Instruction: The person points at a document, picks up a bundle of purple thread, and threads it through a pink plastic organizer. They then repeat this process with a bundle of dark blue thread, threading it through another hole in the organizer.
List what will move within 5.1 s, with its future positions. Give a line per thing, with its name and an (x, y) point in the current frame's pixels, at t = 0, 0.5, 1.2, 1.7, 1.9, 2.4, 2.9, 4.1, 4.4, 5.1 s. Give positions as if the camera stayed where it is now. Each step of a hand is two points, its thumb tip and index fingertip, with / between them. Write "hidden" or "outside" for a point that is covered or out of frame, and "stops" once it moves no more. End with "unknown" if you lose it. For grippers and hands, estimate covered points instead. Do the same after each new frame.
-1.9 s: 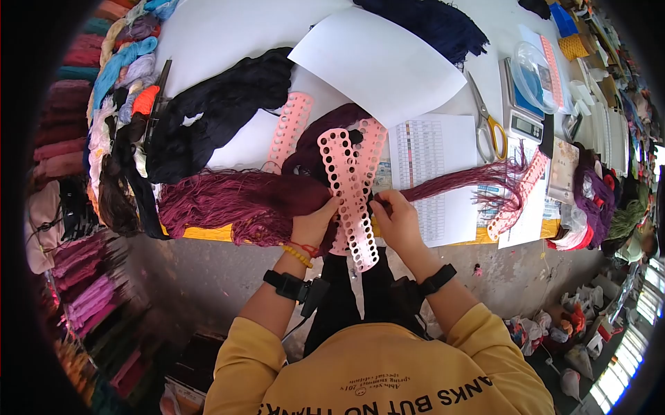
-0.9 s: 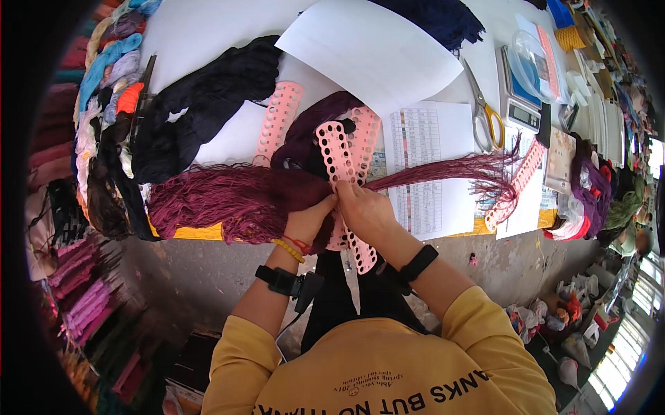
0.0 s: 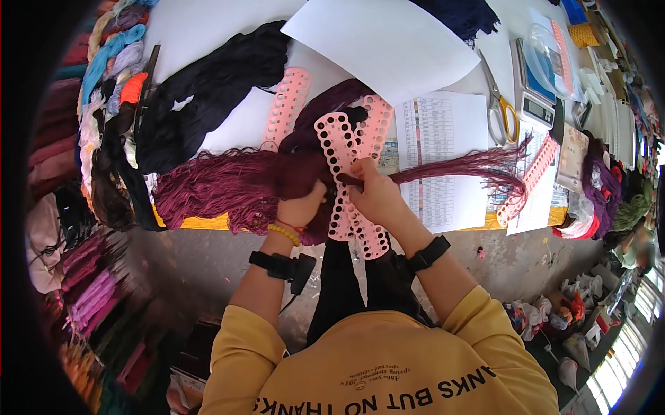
large maroon thread bundle: (249, 183) (246, 182) (256, 183) (255, 179) (247, 184) (207, 195) (258, 173) (150, 231) (113, 287) hidden
thin maroon thread strand: (442, 168) (434, 171) (437, 174) (426, 170) (417, 170) (303, 186) (347, 169) (263, 179) (246, 184) (217, 228)
pink plastic thread organizer: (350, 185) (349, 185) (349, 179) (351, 180) (350, 179) (349, 178) (356, 180) (347, 174) (352, 192) (318, 297)
left hand: (323, 184)/(322, 190) (317, 182)/(314, 181) (336, 190)/(338, 183) (323, 196)/(328, 179) (307, 199)/(312, 190) (260, 186)/(264, 178) (329, 169)/(328, 177) (113, 249)/(119, 248) (68, 327)/(65, 313) unknown
right hand: (353, 185)/(359, 169) (354, 185)/(359, 169) (351, 198)/(353, 192) (351, 168)/(347, 159) (351, 169)/(350, 159) (347, 181)/(343, 169) (357, 170)/(357, 165) (341, 183)/(350, 165) (348, 210)/(353, 194) unknown

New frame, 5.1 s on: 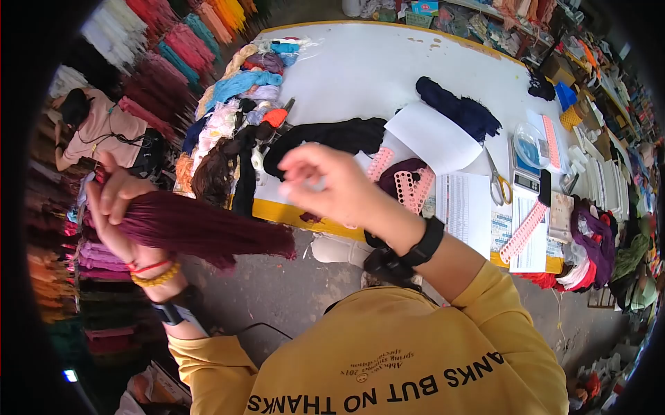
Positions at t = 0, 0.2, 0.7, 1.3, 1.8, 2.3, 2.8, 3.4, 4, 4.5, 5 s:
large maroon thread bundle: (182, 226) (227, 227) (255, 217) (239, 214) (259, 215) (262, 217) (259, 218) (242, 239) (251, 231) (269, 229) (249, 231)
left hand: (94, 182)/(108, 149) (167, 176)/(180, 163) (303, 262)/(289, 199) (260, 227)/(272, 202) (278, 221)/(292, 194) (284, 220)/(289, 182) (275, 222)/(285, 187) (263, 270)/(237, 201) (280, 255)/(249, 190) (220, 198)/(233, 198) (144, 198)/(146, 206)
right hand: (285, 193)/(289, 167) (235, 274)/(220, 197) (277, 233)/(266, 216) (273, 238)/(263, 221) (292, 242)/(286, 231) (291, 250)/(285, 236) (285, 246)/(281, 229) (321, 233)/(317, 206) (270, 255)/(271, 239) (304, 256)/(304, 245) (373, 263)/(374, 258)

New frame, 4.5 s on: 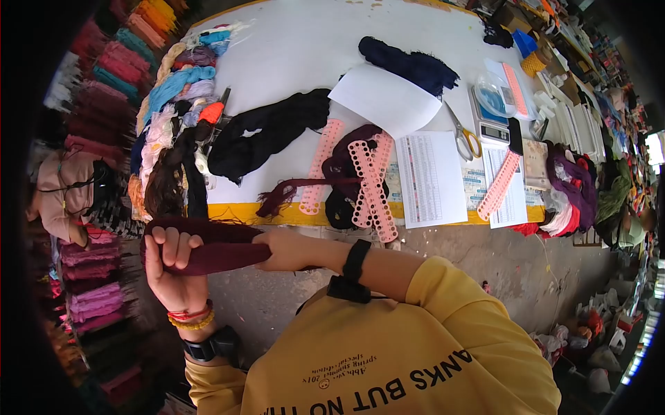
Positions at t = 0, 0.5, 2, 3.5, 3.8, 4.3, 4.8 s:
large maroon thread bundle: (213, 251) (194, 259) (180, 230) (264, 117) (266, 115) (266, 109) (266, 109)
left hand: (146, 240)/(157, 237) (84, 260)/(88, 269) (115, 225)/(124, 200) (236, 173)/(237, 175) (238, 182)/(244, 182) (336, 200)/(334, 198) (363, 189)/(356, 189)
right hand: (262, 266)/(260, 252) (343, 248)/(342, 242) (335, 199)/(337, 202) (380, 223)/(384, 227) (396, 216)/(399, 220) (437, 189)/(435, 186) (439, 181)/(434, 168)

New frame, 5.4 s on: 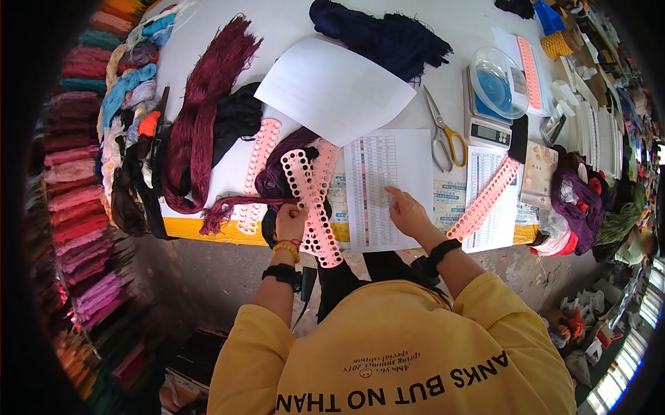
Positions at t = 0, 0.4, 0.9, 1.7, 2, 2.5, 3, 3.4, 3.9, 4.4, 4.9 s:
pink plastic thread organizer: (311, 207) (311, 207) (311, 208) (310, 208) (310, 208) (310, 208) (313, 209) (313, 209) (312, 213) (294, 336) (294, 336)
large dark blue thread bundle: (382, 36) (382, 36) (382, 36) (382, 36) (382, 36) (382, 36) (354, 27) (375, 10) (517, 54) (281, 352) (308, 387)
left hand: (306, 209)/(298, 211) (305, 209)/(298, 211) (304, 213)/(298, 212) (304, 212)/(297, 213) (304, 212)/(296, 213) (304, 212)/(295, 211) (304, 214)/(295, 211) (304, 212)/(296, 211) (290, 213)/(283, 209) (297, 400)/(257, 384) outside
right hand: (394, 208)/(390, 188) (394, 208)/(390, 188) (397, 207)/(395, 201) (403, 223)/(394, 208) (404, 212)/(396, 202) (425, 55)/(423, 48) (348, 25)/(356, 9) outside unknown

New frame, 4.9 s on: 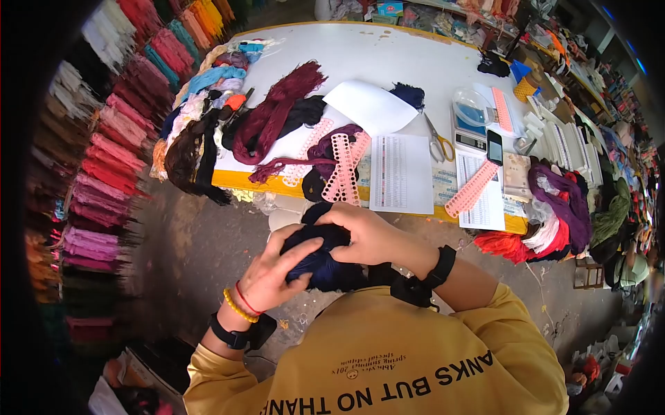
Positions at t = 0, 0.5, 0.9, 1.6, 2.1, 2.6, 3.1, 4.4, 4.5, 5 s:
large dark blue thread bundle: (322, 252) (299, 249) (301, 236) (304, 270) (275, 311) (190, 191) (195, 202) (357, 198) (358, 197) (330, 239)
left hand: (303, 273)/(320, 243) (266, 261)/(260, 241) (269, 256)/(264, 235) (277, 288)/(283, 235) (250, 227)/(319, 224) (225, 220)/(223, 103) (111, 155)/(154, 120) (370, 204)/(377, 187) (374, 203)/(378, 191) (285, 230)/(295, 254)
right hand: (335, 250)/(322, 224) (322, 240)/(310, 227) (309, 224)/(290, 217) (289, 273)/(279, 261) (280, 313)/(266, 303) (244, 247)/(222, 158) (222, 235)/(220, 177) (387, 193)/(383, 193) (383, 199)/(376, 196) (442, 161)/(455, 187)

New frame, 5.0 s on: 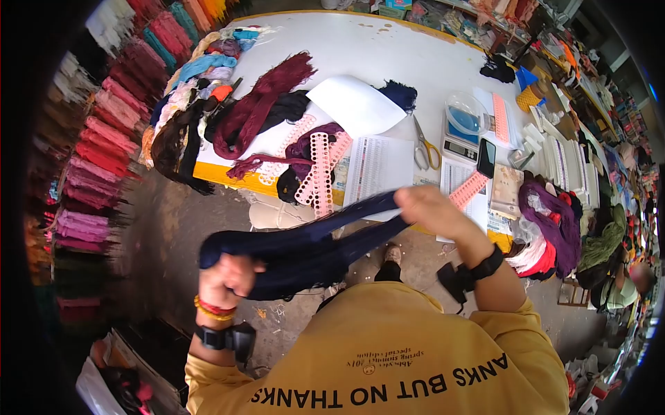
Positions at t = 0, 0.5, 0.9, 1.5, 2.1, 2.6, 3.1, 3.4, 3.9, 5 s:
large dark blue thread bundle: (275, 259) (250, 256) (250, 245) (197, 286) (254, 265) (265, 240) (304, 248) (331, 252) (335, 229) (351, 209)
thin dark blue thread bundle: (374, 218) (468, 199) (506, 186) (603, 216) (589, 164) (540, 81) (514, 52) (484, 86) (467, 108) (467, 108)
left hand: (222, 257)/(234, 278) (167, 250)/(175, 258) (181, 235)/(189, 246) (151, 271)/(156, 277) (183, 267)/(188, 271) (196, 254)/(208, 228) (235, 280)/(239, 263) (252, 273)/(263, 267) (271, 249)/(297, 226) (345, 200)/(340, 189)
right hand: (397, 192)/(413, 218) (533, 165)/(533, 181) (574, 154)/(575, 170) (631, 194)/(632, 201) unknown

